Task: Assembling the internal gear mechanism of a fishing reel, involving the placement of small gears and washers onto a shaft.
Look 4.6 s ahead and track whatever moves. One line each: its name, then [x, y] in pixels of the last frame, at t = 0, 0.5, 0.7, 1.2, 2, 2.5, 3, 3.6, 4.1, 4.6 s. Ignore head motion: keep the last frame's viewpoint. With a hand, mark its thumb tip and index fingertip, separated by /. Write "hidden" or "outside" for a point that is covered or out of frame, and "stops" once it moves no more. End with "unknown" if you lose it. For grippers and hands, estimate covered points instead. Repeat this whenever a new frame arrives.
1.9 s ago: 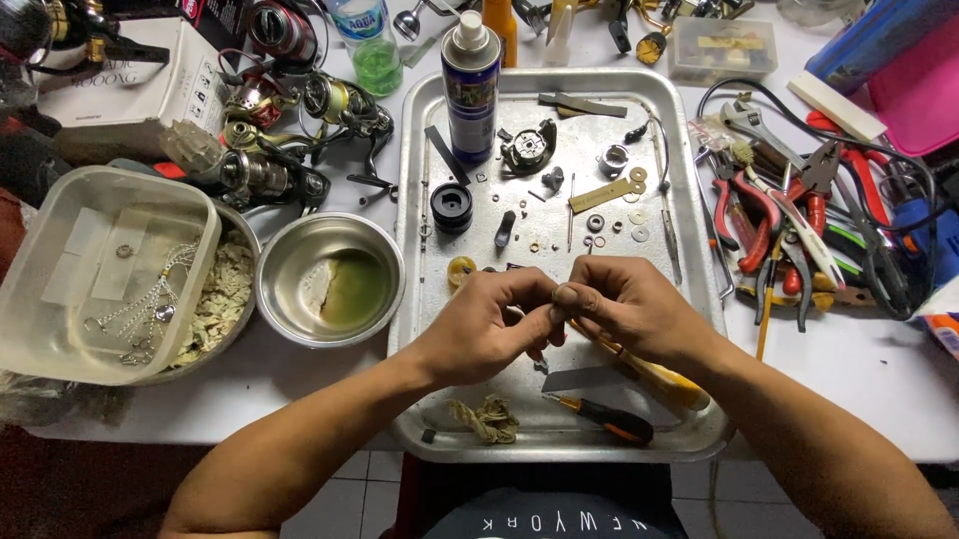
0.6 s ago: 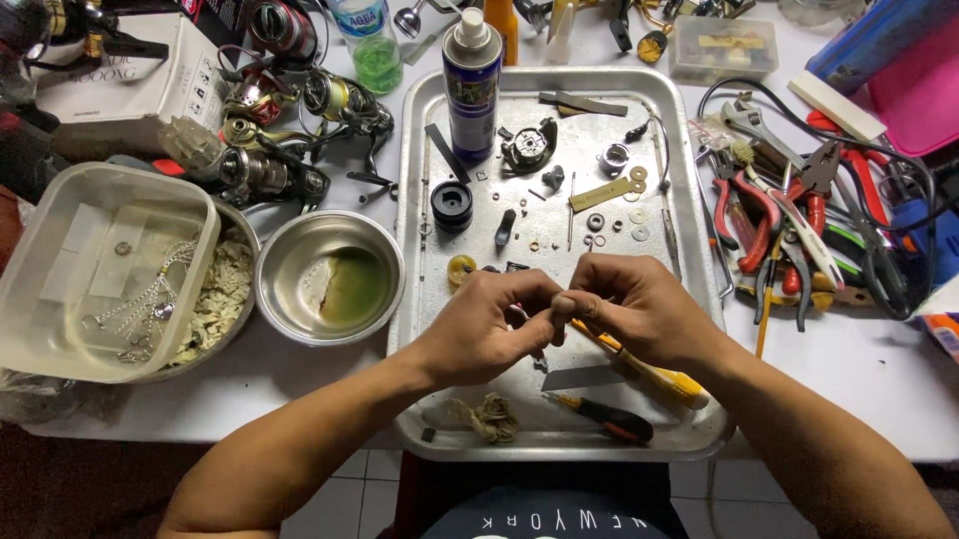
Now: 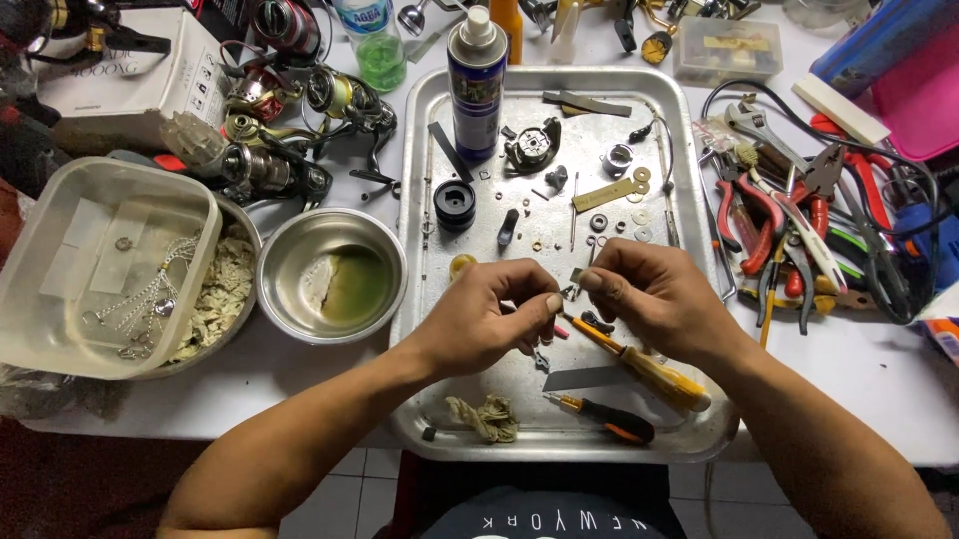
small piece of sandpaper: [578, 277] [563, 302] [572, 293] [563, 277] [565, 295] [568, 296] hidden hidden hidden hidden
tiny metal reel part: [565, 293] [566, 302] [566, 306] [551, 289] [559, 303] [563, 305] [568, 328] stops
left hand: [559, 303]/[565, 311] [570, 313]/[574, 319] [562, 308]/[568, 317] [552, 294]/[554, 307] [560, 306]/[563, 315] [564, 311]/[567, 317] [562, 328]/[567, 330] [562, 332]/[566, 336] stops
right hand: [579, 280]/[589, 307] [559, 294]/[567, 314] [570, 291]/[579, 310] [573, 279]/[570, 312] [572, 299]/[568, 323] [575, 293]/[576, 323] [573, 319]/[585, 346] [573, 331]/[589, 356] stops

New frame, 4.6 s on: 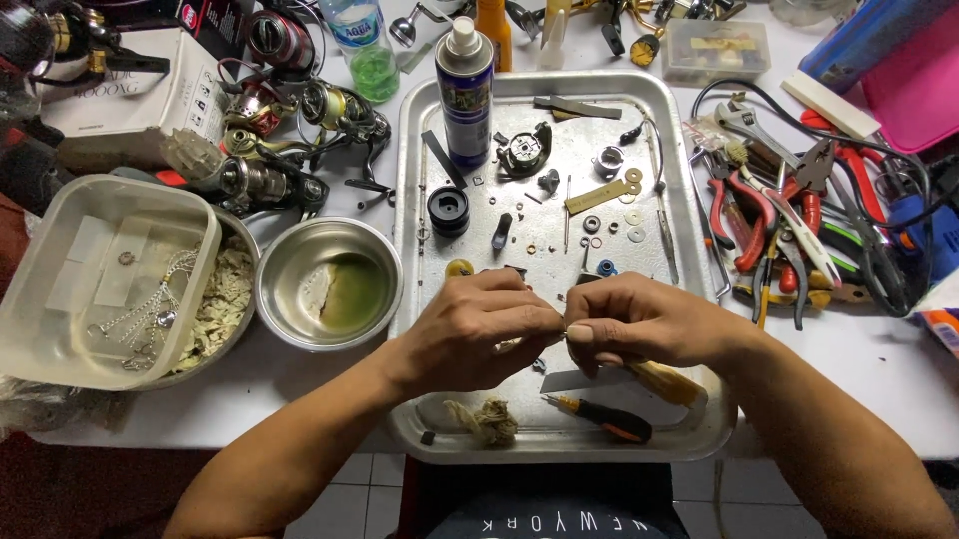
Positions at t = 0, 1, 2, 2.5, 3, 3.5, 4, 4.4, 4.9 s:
small piece of sandpaper: hidden hidden [559, 318] [555, 297] stops
tiny metal reel part: [563, 334] [561, 324] [549, 317] [546, 296] stops
left hand: [550, 326]/[565, 336] [551, 320]/[567, 331] [546, 317]/[559, 320] [542, 298]/[547, 302] [545, 300]/[552, 306] stops
right hand: [570, 332]/[583, 357] [573, 328]/[570, 353] [581, 318]/[574, 339] [568, 302]/[555, 293] [563, 301]/[556, 299] [568, 295]/[558, 289] stops

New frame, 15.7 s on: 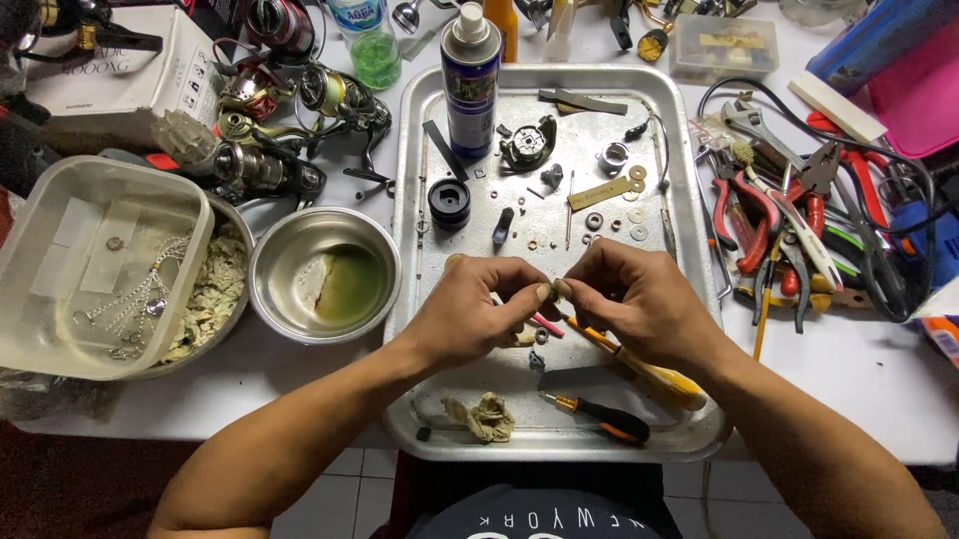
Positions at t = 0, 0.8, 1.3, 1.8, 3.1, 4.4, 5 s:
right hand: [564, 290]/[566, 296] [560, 292]/[564, 292] [560, 295]/[561, 306] [562, 294]/[563, 304] [569, 287]/[561, 282] [559, 301]/[566, 321] [554, 304]/[560, 318]

